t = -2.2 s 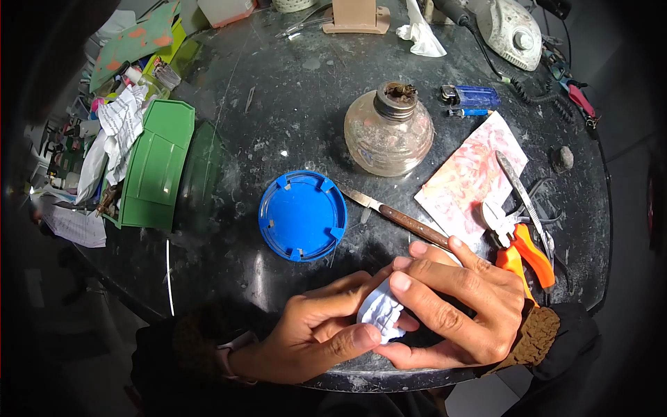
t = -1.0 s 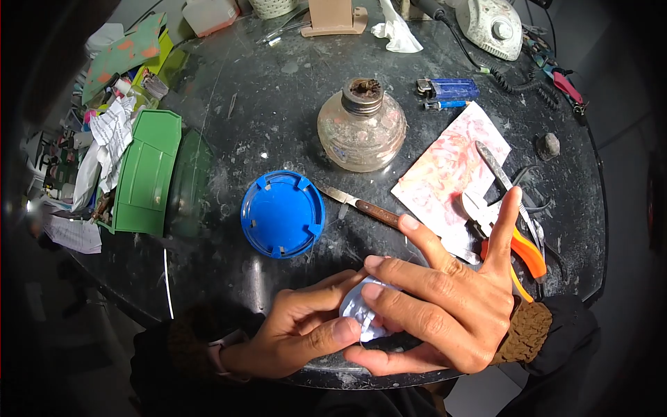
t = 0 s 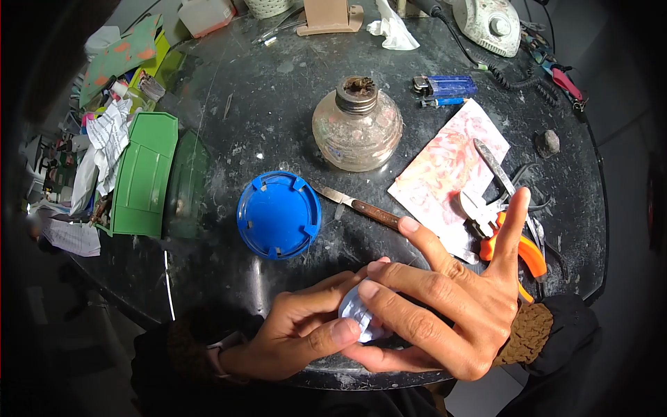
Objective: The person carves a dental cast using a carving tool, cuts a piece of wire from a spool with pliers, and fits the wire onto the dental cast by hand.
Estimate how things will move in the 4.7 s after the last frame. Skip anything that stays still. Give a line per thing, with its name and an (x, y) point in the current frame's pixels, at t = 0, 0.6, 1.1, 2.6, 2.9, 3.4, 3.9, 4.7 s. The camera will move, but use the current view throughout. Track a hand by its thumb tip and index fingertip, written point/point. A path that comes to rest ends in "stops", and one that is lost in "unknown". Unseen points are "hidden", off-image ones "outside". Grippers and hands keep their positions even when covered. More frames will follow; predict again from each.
thin curved metal wire: (357, 326) (355, 335) (352, 322) (353, 328) (354, 333) (353, 335) (352, 323) (408, 384)
left hand: (352, 333)/(378, 286) (348, 330)/(378, 277) (348, 322)/(374, 263) (345, 327)/(380, 270) (349, 329)/(381, 275) (345, 326)/(381, 274) (338, 322)/(376, 288) (367, 335)/(377, 292)
right hand: (349, 338)/(373, 287) (346, 366)/(376, 287) (349, 340)/(374, 282) (343, 341)/(376, 298) (343, 350)/(379, 298) (347, 359)/(387, 298) (375, 332)/(382, 284) (454, 360)/(443, 387)

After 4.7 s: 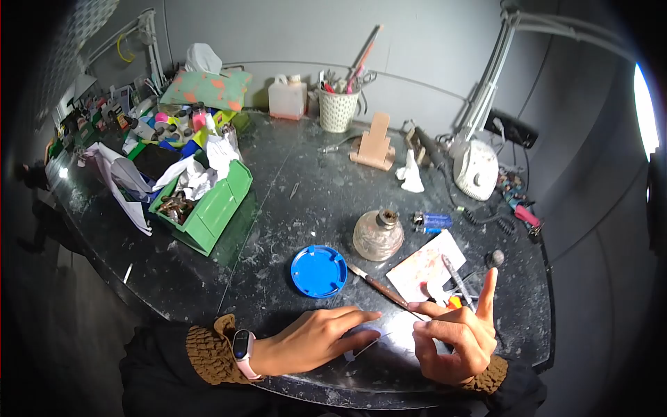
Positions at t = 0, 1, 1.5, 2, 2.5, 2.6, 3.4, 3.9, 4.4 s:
thin curved metal wire: (404, 336) outside outside outside outside outside outside outside outside
left hand: (372, 337)/(380, 314) outside outside outside outside outside outside outside outside
right hand: (424, 328)/(422, 327) outside outside outside outside outside outside outside outside

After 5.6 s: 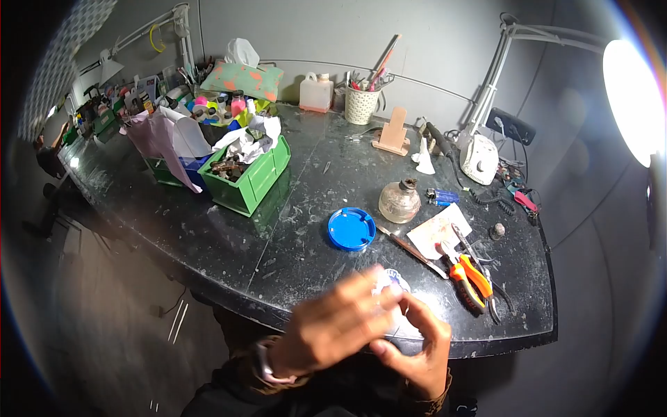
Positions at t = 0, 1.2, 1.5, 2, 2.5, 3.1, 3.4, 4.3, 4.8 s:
pale blue dental cast: (392, 281) (398, 275) (392, 272) (393, 266) (401, 272) (405, 268) (404, 271) (406, 282) (408, 283)
thin curved metal wire: (400, 319) (415, 273) (426, 266) (427, 269) (409, 267) (403, 264) (401, 267) (404, 280) (406, 279)
left hand: (375, 315)/(382, 301) (393, 297)/(401, 256) (410, 296)/(398, 251) (393, 266)/(384, 250) (398, 265)/(404, 262) (401, 268)/(411, 275) (406, 265)/(410, 272) (403, 279)/(412, 284) (407, 283)/(413, 277)
right hand: (373, 346)/(401, 291) (408, 286)/(417, 253) (410, 286)/(420, 244) (415, 286)/(423, 247) (410, 282)/(417, 237) (409, 286)/(411, 243) (406, 296)/(409, 251) (404, 293)/(409, 268) (404, 293)/(414, 265)

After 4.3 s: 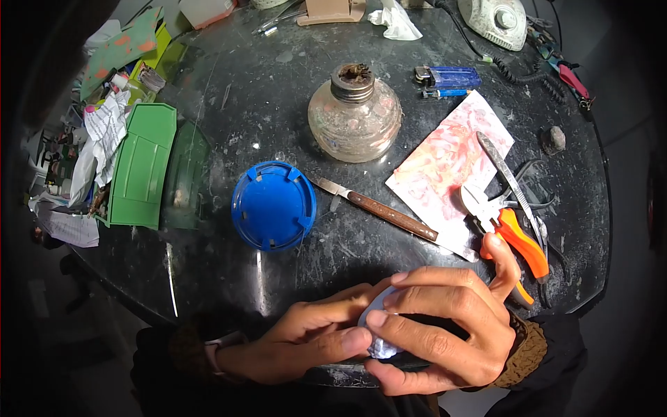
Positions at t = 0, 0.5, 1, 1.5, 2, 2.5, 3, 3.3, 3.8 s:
left hand: (363, 343)/(396, 316) (368, 358)/(399, 300) (365, 361)/(399, 298) (365, 363)/(403, 301) (367, 363)/(404, 300) (365, 366)/(404, 299) (368, 366)/(407, 301) (368, 361)/(403, 297) (368, 365)/(403, 297)
right hand: (369, 361)/(376, 321) (366, 370)/(386, 317) (362, 370)/(391, 314) (378, 349)/(390, 305) (372, 359)/(378, 321) (382, 333)/(389, 304) (373, 351)/(377, 316) (380, 347)/(387, 313) (393, 333)/(395, 308)

